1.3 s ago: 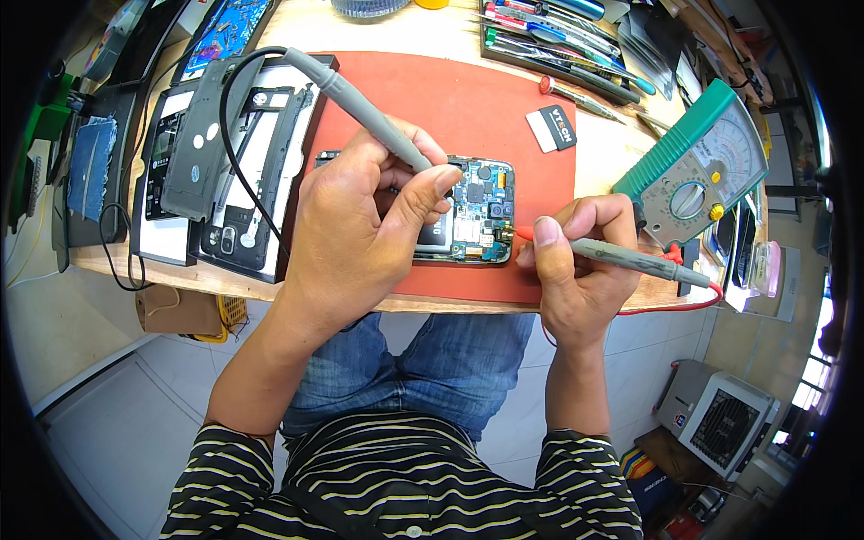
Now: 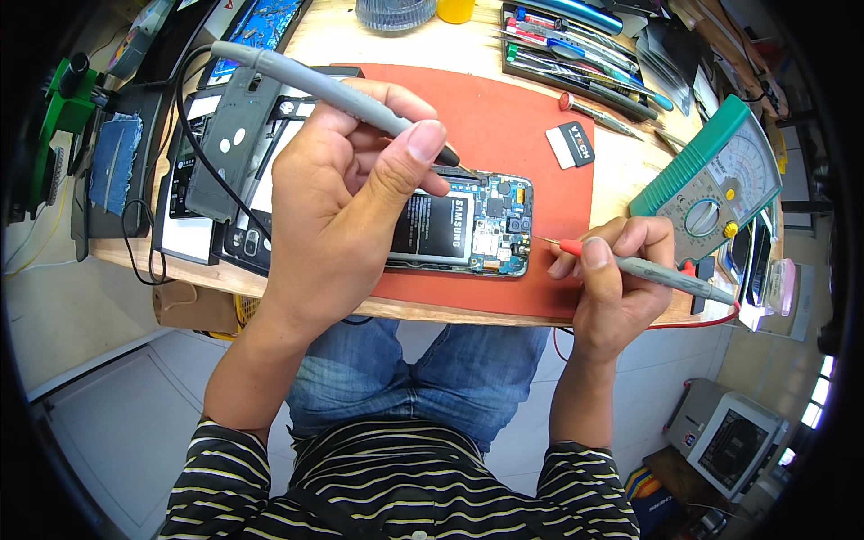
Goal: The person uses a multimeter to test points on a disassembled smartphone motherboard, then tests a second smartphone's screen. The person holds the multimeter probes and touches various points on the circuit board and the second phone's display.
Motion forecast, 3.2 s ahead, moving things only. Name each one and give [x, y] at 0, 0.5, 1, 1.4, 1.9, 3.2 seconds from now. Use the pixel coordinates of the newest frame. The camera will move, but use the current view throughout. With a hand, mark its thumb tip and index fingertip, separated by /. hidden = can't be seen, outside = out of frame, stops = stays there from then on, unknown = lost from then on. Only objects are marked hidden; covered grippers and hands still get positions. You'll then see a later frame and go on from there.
grey multimeter probe with black lead: [348, 101] [347, 124] [342, 139] [344, 138] [345, 144] [352, 148]
grey multimeter probe with red tip and lead: [640, 269] [635, 264] [634, 263] [633, 262] [633, 280] [597, 266]
left hand: [434, 127]/[426, 117] [435, 160]/[424, 145] [442, 166]/[427, 158] [442, 167]/[427, 158] [433, 175]/[424, 157] [443, 179]/[430, 160]
right hand: [587, 236]/[622, 243] [579, 230]/[610, 239] [575, 231]/[608, 239] [577, 229]/[606, 239] [577, 244]/[616, 256] [554, 227]/[580, 233]

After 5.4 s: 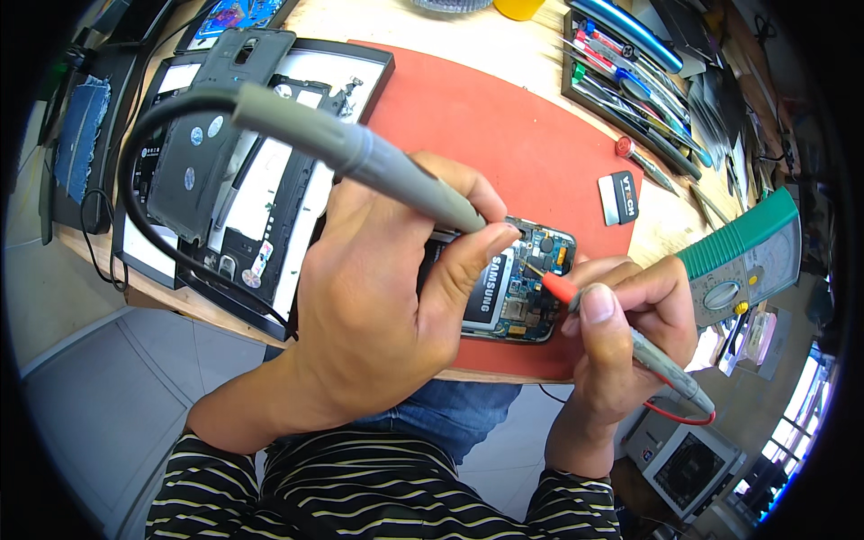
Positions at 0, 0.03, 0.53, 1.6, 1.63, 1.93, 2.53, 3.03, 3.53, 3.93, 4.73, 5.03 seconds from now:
grey multimeter probe with black lead: [378, 165] [377, 170] [368, 167] [375, 159] [376, 159] [378, 163] [350, 183] [364, 181] [387, 167] [383, 164] [357, 186] [371, 177]
grey multimeter probe with red tip and lead: [632, 342] [632, 341] [609, 335] [607, 328] [608, 328] [608, 329] [577, 333] [594, 328] [608, 330] [607, 331] [587, 336] [599, 331]
left hand: [488, 231]/[475, 209] [487, 230]/[475, 206] [481, 234]/[469, 204] [485, 232]/[472, 202] [485, 232]/[472, 202] [483, 230]/[472, 204] [456, 222]/[445, 205] [468, 226]/[459, 206] [485, 227]/[469, 201] [482, 228]/[470, 199] [470, 223]/[453, 201] [483, 229]/[464, 209]
right hand: [588, 294]/[613, 304] [585, 293]/[610, 303] [555, 286]/[583, 292] [547, 278]/[573, 284] [547, 278]/[573, 284] [546, 278]/[570, 282] [519, 273]/[535, 276] [537, 272]/[556, 280] [548, 280]/[569, 278] [547, 281]/[569, 280] [522, 276]/[543, 277] [537, 275]/[558, 279]

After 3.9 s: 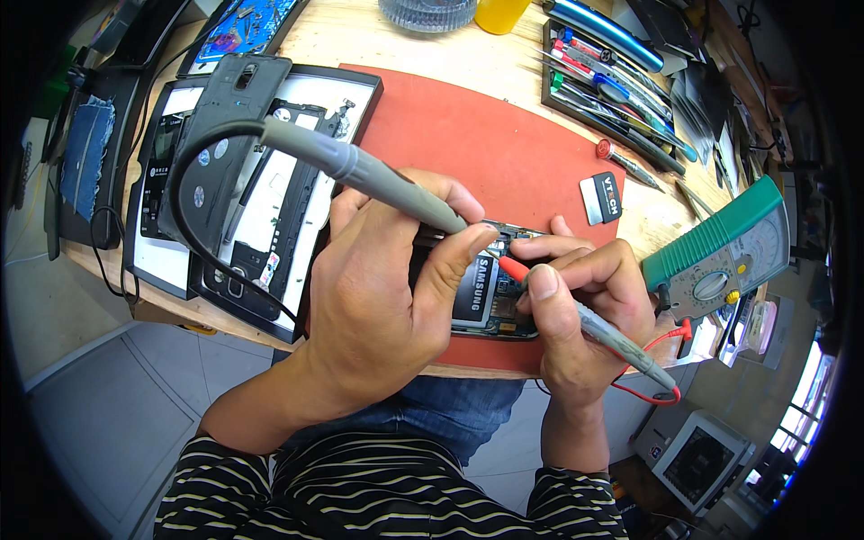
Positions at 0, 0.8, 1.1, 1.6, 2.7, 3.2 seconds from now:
grey multimeter probe with black lead: [375, 180] [353, 200] [365, 192] [379, 181] [373, 172] [372, 171]
grey multimeter probe with red tip and lead: [591, 324] [574, 330] [585, 325] [611, 345] stops
right hand: [531, 279]/[554, 278] [508, 276]/[529, 277] [522, 275]/[543, 278] [570, 293]/[588, 302] [555, 293]/[577, 296] [555, 293]/[575, 294]

